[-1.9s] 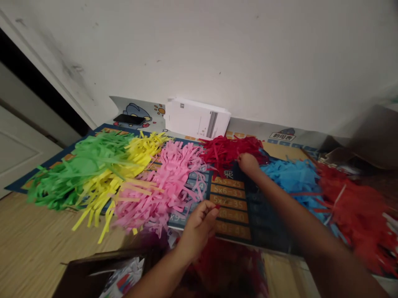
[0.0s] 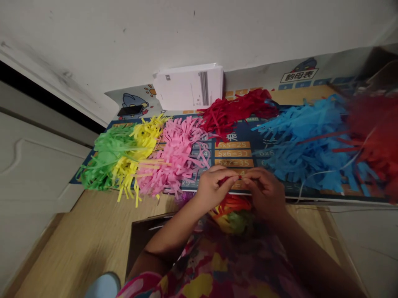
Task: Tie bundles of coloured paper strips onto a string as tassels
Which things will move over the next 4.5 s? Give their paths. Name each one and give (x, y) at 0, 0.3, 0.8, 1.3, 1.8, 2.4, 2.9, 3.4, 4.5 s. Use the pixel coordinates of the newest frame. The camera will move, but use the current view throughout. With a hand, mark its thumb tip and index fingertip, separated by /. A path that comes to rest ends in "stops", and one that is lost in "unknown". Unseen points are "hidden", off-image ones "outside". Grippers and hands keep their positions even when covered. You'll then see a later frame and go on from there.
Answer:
red paper tassel: (231, 189) (235, 192) (232, 188) (233, 191) (233, 190) (232, 188) (231, 189) (239, 198) (242, 192)
left hand: (238, 176)/(240, 179) (237, 183)/(244, 182) (243, 185)/(242, 182) (242, 186)/(242, 186) (243, 187)/(241, 186) (247, 188)/(245, 183) (245, 186)/(243, 186) (249, 183)/(244, 180) (250, 185)/(252, 185)
right hand: (246, 177)/(243, 181) (246, 181)/(243, 184) (247, 183)/(241, 185) (248, 185)/(242, 186) (247, 185)/(243, 187) (251, 187)/(249, 190) (250, 188)/(246, 184) (252, 181)/(249, 180) (259, 186)/(252, 186)

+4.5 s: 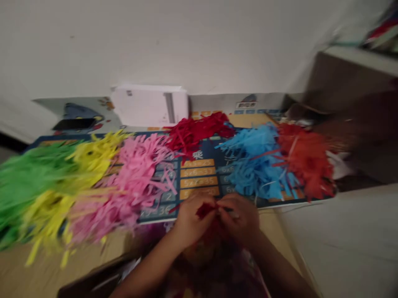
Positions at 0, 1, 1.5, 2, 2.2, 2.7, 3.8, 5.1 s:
red paper tassel: (208, 217) (208, 223) (202, 231) (200, 233) (202, 233) (196, 239) (196, 234) (198, 231)
white string: (292, 147) (292, 144) (223, 189) (205, 206) (208, 202) (211, 211) (203, 216) (211, 208)
left hand: (215, 206)/(216, 207) (217, 201)/(209, 202) (208, 203)/(206, 201) (205, 206)/(203, 205) (209, 210)/(204, 205) (206, 213)/(204, 208) (197, 208)/(192, 206) (201, 205)/(195, 205)
right hand: (222, 208)/(216, 209) (291, 142)/(294, 147) (226, 193)/(225, 195) (205, 203)/(202, 203) (208, 201)/(205, 203) (211, 190)/(208, 194) (213, 205)/(211, 212) (210, 211)/(218, 229)

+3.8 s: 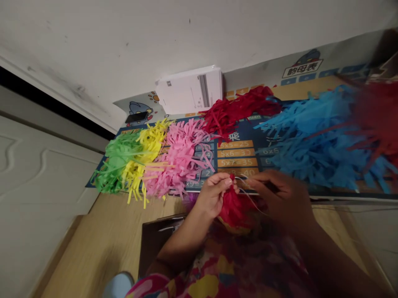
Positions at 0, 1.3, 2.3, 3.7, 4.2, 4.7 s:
red paper tassel: (233, 204) (234, 203) (240, 205) (233, 233) (226, 203) (226, 211)
white string: (243, 182) (250, 178) (242, 181) (311, 203) hidden hidden
left hand: (234, 181)/(229, 180) (238, 179)/(231, 180) (243, 187)/(234, 184) (264, 211)/(268, 210) (273, 225)/(264, 228) (193, 164)/(194, 159)
right hand: (251, 180)/(248, 186) (247, 186)/(256, 203) (240, 188)/(241, 185) outside unknown

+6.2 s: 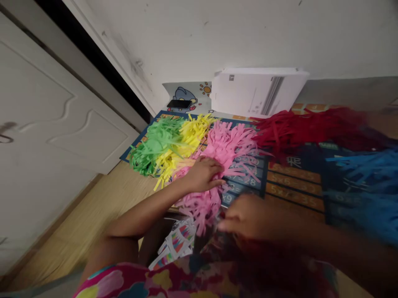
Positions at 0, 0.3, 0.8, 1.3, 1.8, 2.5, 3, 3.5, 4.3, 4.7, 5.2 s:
pink fringed paper sheet: hidden hidden (221, 160) (221, 169) (221, 169) (222, 170) (221, 171) (221, 159) (175, 104) (218, 81) (319, 138)
left hand: (225, 183)/(224, 172) (225, 179)/(216, 177) (214, 167)/(212, 167) (233, 163)/(223, 160) (232, 159)/(228, 161) (234, 162)/(227, 161) (231, 162)/(229, 162) (224, 153)/(220, 157) (161, 87)/(158, 86) (263, 65)/(254, 80) (303, 147)/(291, 147)
right hand: (219, 214)/(236, 219) (227, 161)/(224, 161) (240, 136)/(240, 129) (240, 152)/(238, 149) (241, 155)/(239, 154) (245, 157)/(242, 156) (246, 160)/(244, 154) (234, 168)/(227, 165) (211, 176)/(211, 168) (251, 162)/(237, 138) unknown

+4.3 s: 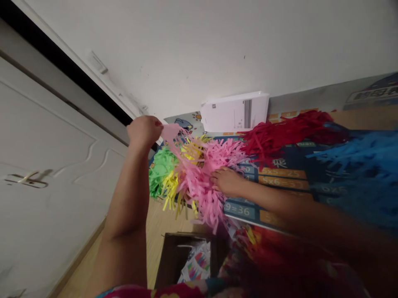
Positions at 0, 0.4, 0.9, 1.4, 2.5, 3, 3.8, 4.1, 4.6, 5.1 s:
pink fringed paper sheet: (172, 135) (192, 120) (272, 142) (296, 190) (291, 195) (291, 193) (291, 191) (295, 190) (298, 184) (292, 186)
left hand: (161, 126)/(159, 125) (215, 107)/(216, 114) (261, 151)/(258, 152) (314, 213)/(312, 210) (279, 198)/(273, 201) (275, 186)/(267, 190) (274, 183)/(269, 181) (283, 197)/(279, 190) (276, 189)/(272, 186) (273, 192)/(275, 190)
right hand: (211, 188)/(210, 181) (226, 167)/(214, 152) unknown

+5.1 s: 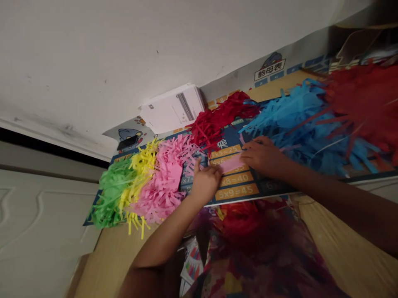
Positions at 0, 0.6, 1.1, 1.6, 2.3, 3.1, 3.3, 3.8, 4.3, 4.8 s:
left hand: (220, 174)/(223, 171) (218, 169)/(219, 170) (218, 167)/(216, 172) (227, 172)/(222, 171) (218, 173)/(218, 173) (216, 170)/(214, 171) (223, 172)/(223, 171) (225, 169)/(224, 171) (216, 173)/(216, 175) (221, 174)/(223, 172)
right hand: (243, 158)/(240, 163) (239, 158)/(243, 161) (238, 157)/(244, 159) (238, 162)/(241, 163) (244, 164)/(244, 167) (244, 160)/(247, 162) (235, 165)/(238, 168) (232, 165)/(233, 168) (242, 163)/(245, 165) (237, 167)/(233, 170)

